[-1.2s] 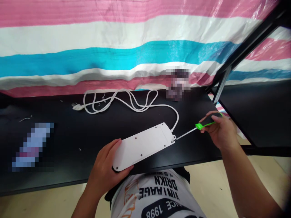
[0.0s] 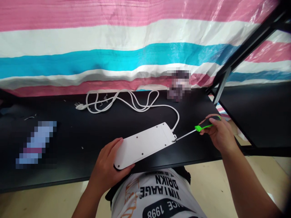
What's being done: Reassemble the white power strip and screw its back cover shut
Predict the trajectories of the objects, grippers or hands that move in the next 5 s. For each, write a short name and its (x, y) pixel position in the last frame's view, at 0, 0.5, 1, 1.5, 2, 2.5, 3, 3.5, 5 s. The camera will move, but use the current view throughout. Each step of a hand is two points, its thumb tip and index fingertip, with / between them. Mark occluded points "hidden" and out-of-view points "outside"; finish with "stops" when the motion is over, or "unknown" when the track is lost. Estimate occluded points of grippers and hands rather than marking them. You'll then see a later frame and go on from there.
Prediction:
white power strip: (144, 146) (144, 146) (144, 146) (144, 146) (146, 145) (144, 147) (145, 146) (145, 143) (151, 137)
green and black screwdriver: (201, 127) (204, 123) (202, 117) (158, 109) (111, 124) (99, 135) (117, 120) (157, 108) (151, 118)
small metal screw: (82, 148) (82, 148) (82, 148) (82, 148) (82, 148) (80, 153) (94, 137) (129, 125) hidden
left hand: (130, 161)/(123, 140) (129, 160)/(123, 140) (129, 160)/(123, 140) (130, 160)/(123, 141) (133, 164)/(123, 143) (134, 165)/(123, 143) (131, 163)/(122, 142) (130, 162)/(120, 139) (133, 160)/(126, 128)
right hand: (209, 119)/(208, 118) (213, 116)/(212, 114) (213, 110)/(212, 110) (164, 109)/(166, 105) (112, 122)/(113, 117) (102, 131)/(102, 126) (120, 116)/(124, 111) (163, 102)/(162, 99) (156, 112)/(157, 109)

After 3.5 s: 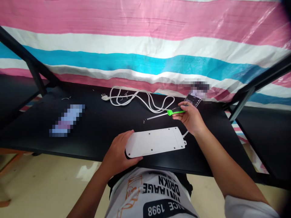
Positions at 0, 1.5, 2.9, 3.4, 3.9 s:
white power strip: (155, 142) (162, 137) stops
green and black screwdriver: (173, 111) (165, 119) (166, 120) (171, 117) (177, 113)
small metal screw: (144, 122) hidden (141, 129) (147, 127) (153, 122)
left hand: (138, 155)/(134, 132) (142, 154)/(141, 124) (141, 151)/(141, 129) stops
right hand: (180, 106)/(180, 104) (171, 115)/(172, 112) (171, 114)/(173, 113) (177, 111)/(178, 109) (183, 107)/(185, 106)

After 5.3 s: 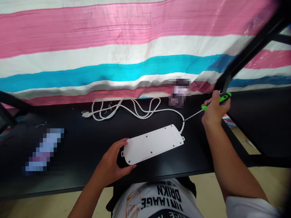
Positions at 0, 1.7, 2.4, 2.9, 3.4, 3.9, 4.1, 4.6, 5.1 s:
green and black screwdriver: (208, 106) hidden (208, 108) (207, 108) (207, 108) (202, 106) (200, 106) (191, 109) (182, 115)
small metal screw: (184, 121) hidden (191, 125) (188, 127) (188, 127) (180, 122) (178, 121) (172, 124) hidden
left hand: (132, 162)/(128, 144) (133, 166)/(128, 145) (130, 165)/(128, 142) (150, 161)/(151, 135) (164, 154)/(159, 137) (164, 157)/(159, 138) stops

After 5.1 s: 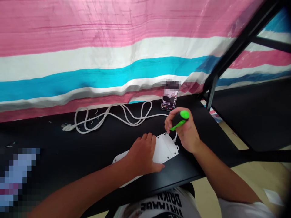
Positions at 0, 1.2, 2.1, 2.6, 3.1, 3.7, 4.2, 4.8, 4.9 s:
right hand: (188, 121)/(174, 114) (191, 117)/(180, 108) (184, 117)/(177, 110) (175, 126)/(182, 116) (179, 125)/(184, 115) (187, 120)/(176, 113) (176, 126)/(179, 117) (186, 124)/(176, 116) (191, 120)/(172, 114)

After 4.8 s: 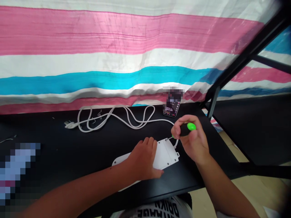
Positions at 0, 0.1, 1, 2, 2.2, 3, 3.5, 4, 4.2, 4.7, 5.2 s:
green and black screwdriver: (179, 133) (178, 133) (178, 133) (179, 133) (185, 132) (177, 134) (175, 138) (176, 136) (169, 137) (173, 138) (175, 139)
right hand: (191, 131)/(181, 123) (195, 128)/(177, 121) (183, 131)/(176, 123) (180, 129)/(178, 124) (197, 128)/(189, 121) (197, 130)/(180, 122) (175, 138)/(180, 128) (181, 138)/(176, 126) (177, 136)/(173, 127) (176, 138)/(179, 129) (177, 142)/(180, 128)

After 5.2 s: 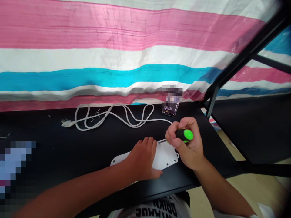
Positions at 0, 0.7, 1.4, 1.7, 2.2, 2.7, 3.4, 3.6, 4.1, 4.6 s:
green and black screwdriver: (175, 138) (169, 138) (169, 137) (172, 137) (170, 137) (169, 136) (170, 136) (169, 136) (170, 137) (169, 139)
right hand: (176, 141)/(179, 127) (175, 140)/(177, 130) (183, 135)/(171, 123) (176, 140)/(176, 126) (184, 135)/(171, 124) (184, 133)/(169, 125) (177, 140)/(174, 129) (180, 136)/(167, 125) (173, 135)/(170, 125) (169, 139)/(169, 128)

